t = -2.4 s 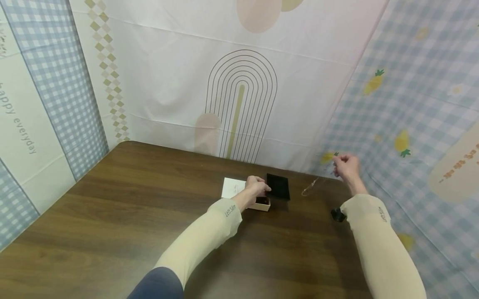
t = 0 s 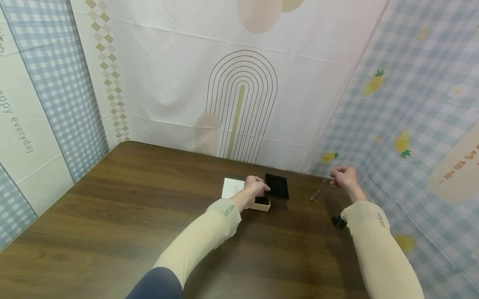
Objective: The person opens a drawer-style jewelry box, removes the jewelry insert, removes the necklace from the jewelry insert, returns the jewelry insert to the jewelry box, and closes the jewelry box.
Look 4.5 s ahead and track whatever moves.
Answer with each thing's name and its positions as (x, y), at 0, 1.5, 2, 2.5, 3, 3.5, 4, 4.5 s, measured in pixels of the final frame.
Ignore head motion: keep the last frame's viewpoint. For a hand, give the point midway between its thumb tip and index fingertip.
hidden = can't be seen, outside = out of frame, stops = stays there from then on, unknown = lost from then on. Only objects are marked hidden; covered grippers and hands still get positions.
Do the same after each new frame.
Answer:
right hand: (332, 171) (329, 177) (327, 180) (325, 182) (323, 185) (323, 185) (323, 187) (323, 189)

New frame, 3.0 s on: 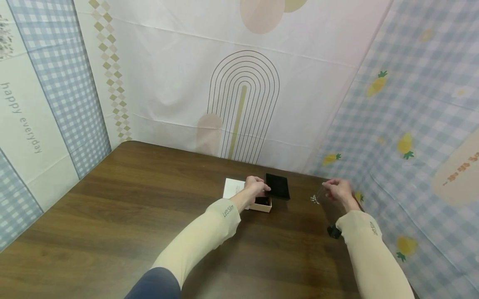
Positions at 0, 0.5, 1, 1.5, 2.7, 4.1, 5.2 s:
black jewelry insert: (278, 186) (278, 187) (277, 187) (277, 187) (278, 186) (285, 178) (291, 177)
left hand: (269, 185) (269, 185) (269, 185) (270, 185) (270, 185) (277, 177) (282, 176)
right hand: (325, 186) (324, 186) (324, 188) (325, 190) (322, 197) (313, 175) (304, 180)

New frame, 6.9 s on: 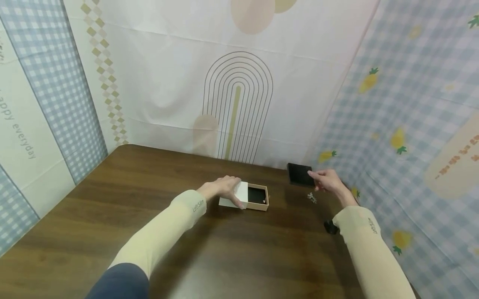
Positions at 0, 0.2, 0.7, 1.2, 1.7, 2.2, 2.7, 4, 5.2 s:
black jewelry insert: (301, 174) (301, 175) (301, 175) (298, 177) (294, 180) (291, 181) (287, 183) (279, 188) (275, 190)
right hand: (314, 178) (315, 178) (313, 179) (310, 180) (307, 183) (303, 184) (299, 185) (291, 188) (287, 189)

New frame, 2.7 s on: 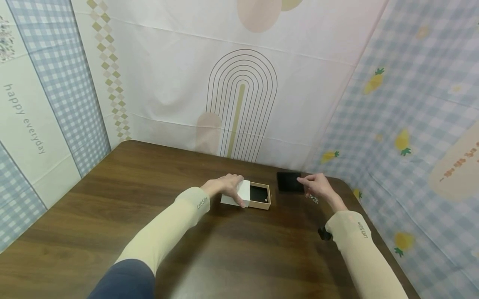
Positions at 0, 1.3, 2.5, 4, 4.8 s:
black jewelry insert: (290, 182) (281, 188) (277, 189) (269, 190) (266, 192)
right hand: (302, 185) (293, 188) (289, 188) (281, 189) (276, 189)

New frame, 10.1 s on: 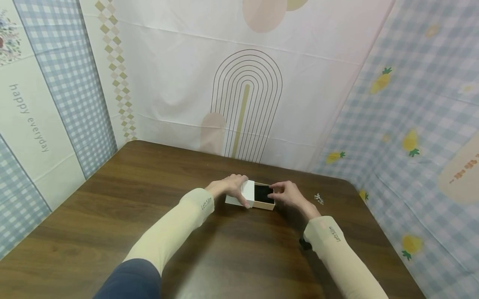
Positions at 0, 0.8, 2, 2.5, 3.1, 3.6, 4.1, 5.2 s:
right hand: (271, 192) (269, 194) (278, 197) (277, 199) (277, 199) (274, 198) stops

